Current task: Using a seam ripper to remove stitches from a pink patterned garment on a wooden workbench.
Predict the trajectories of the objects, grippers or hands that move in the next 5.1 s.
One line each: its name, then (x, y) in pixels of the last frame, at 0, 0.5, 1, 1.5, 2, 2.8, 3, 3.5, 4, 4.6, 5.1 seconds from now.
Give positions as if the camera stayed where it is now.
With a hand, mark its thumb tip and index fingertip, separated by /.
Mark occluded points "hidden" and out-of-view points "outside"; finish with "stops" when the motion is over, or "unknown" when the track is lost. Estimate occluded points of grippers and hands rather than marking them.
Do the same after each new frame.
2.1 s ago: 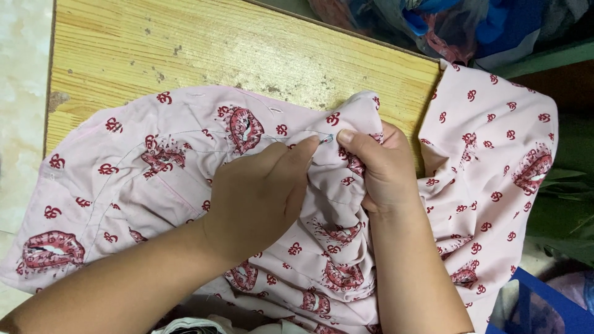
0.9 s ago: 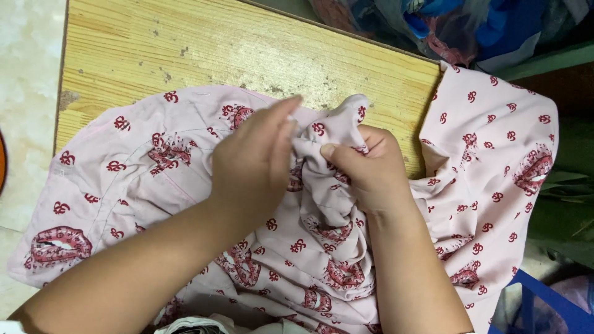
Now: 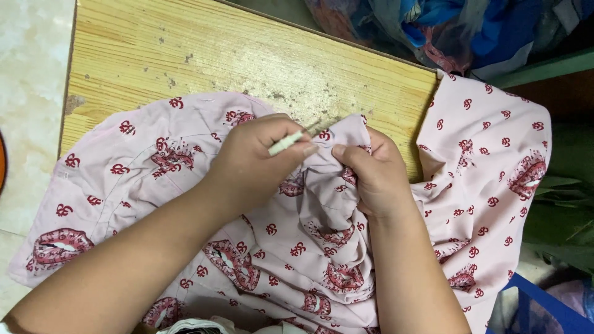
white-handled seam ripper: (291, 140) (287, 142) (320, 154) (319, 151) (320, 149) (314, 146) (311, 147) (318, 150) stops
left hand: (313, 146)/(311, 155) (306, 141)/(305, 156) (303, 171)/(317, 149) (303, 168)/(317, 146) (300, 167)/(314, 149) (303, 159)/(311, 141) (299, 158)/(309, 140) (304, 163)/(314, 147) stops
right hand: (335, 150)/(334, 147) (334, 154)/(337, 145) (347, 148)/(351, 151) (345, 147)/(349, 149) (344, 146)/(349, 147) (344, 146)/(346, 144) (345, 145)/(346, 140) (344, 145)/(348, 144) (344, 144)/(346, 145) (343, 145)/(346, 143) (342, 143)/(345, 139)

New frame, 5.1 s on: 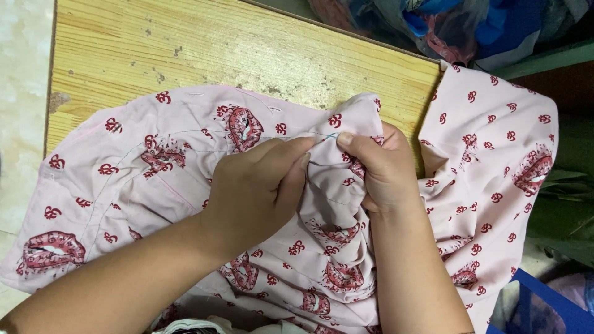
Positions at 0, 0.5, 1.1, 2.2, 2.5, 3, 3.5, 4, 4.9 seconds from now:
pink patterned garment: (329, 214) (328, 214) (322, 220) (323, 217) (325, 214) (324, 216) (324, 225) (330, 226) (325, 230)
white-handled seam ripper: (313, 147) (308, 144) (305, 148) (288, 149) (315, 136) (329, 140) (320, 162) (315, 169) (276, 128)
left hand: (300, 157)/(313, 142) (296, 152)/(312, 136) (302, 155)/(310, 138) (296, 150)/(305, 123) (293, 144)/(308, 136) (308, 148)/(323, 141) (322, 166)/(337, 156) (332, 173)/(345, 164) (300, 127)/(302, 131)
right hand: (341, 139)/(343, 135) (338, 141)/(341, 140) (314, 147)/(322, 116) (324, 138)/(322, 138) (347, 122)/(349, 120) (344, 126)/(341, 125) (350, 145)/(345, 145) (332, 141)/(332, 144) (338, 139)/(325, 146)

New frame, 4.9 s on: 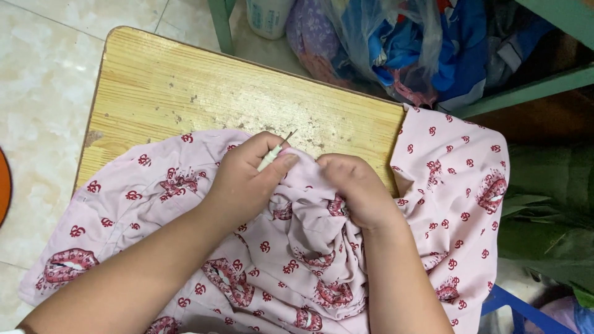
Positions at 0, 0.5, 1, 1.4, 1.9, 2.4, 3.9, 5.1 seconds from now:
white-handled seam ripper: (272, 155) (258, 154) (300, 183) (306, 177) (308, 173) (306, 168) (309, 173) (309, 172)
left hand: (291, 154)/(293, 158) (274, 142)/(284, 131) (299, 189)/(308, 172) (291, 190)/(303, 174) (290, 190)/(302, 172) (285, 187)/(302, 166) (286, 189)/(303, 174) (287, 189)/(303, 173)
right hand: (323, 164)/(313, 170) (307, 189)/(305, 182) (335, 170)/(330, 167) (336, 162)/(332, 168) (335, 161)/(331, 165) (320, 176)/(321, 168) (328, 170)/(329, 167) (329, 169)/(330, 168)

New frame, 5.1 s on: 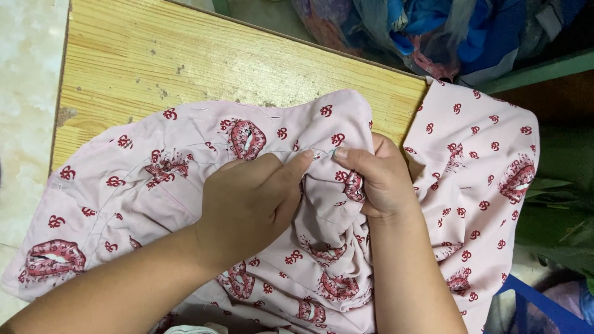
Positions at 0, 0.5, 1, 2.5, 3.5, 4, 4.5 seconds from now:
white-handled seam ripper: (316, 158) (315, 158) (316, 158) (314, 158) (313, 157) (313, 153) (272, 145)
left hand: (290, 177)/(308, 159) (290, 178)/(308, 160) (292, 177)/(310, 160) (287, 176)/(307, 163) (288, 176)/(307, 159) (285, 173)/(306, 155) (280, 146)/(287, 141)

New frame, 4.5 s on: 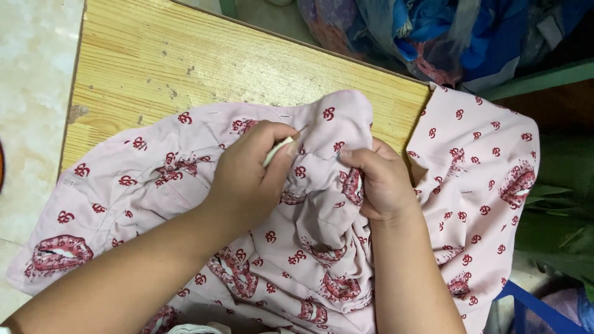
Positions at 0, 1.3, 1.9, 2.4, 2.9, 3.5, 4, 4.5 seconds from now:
white-handled seam ripper: (281, 147) (320, 160) (320, 159) (321, 158) stops
left hand: (289, 147)/(295, 143) (296, 177)/(316, 162) (297, 176)/(316, 160) (293, 177)/(316, 162) (297, 175)/(314, 159) (298, 173)/(316, 158) (296, 174)/(314, 163) (296, 169)/(315, 157)

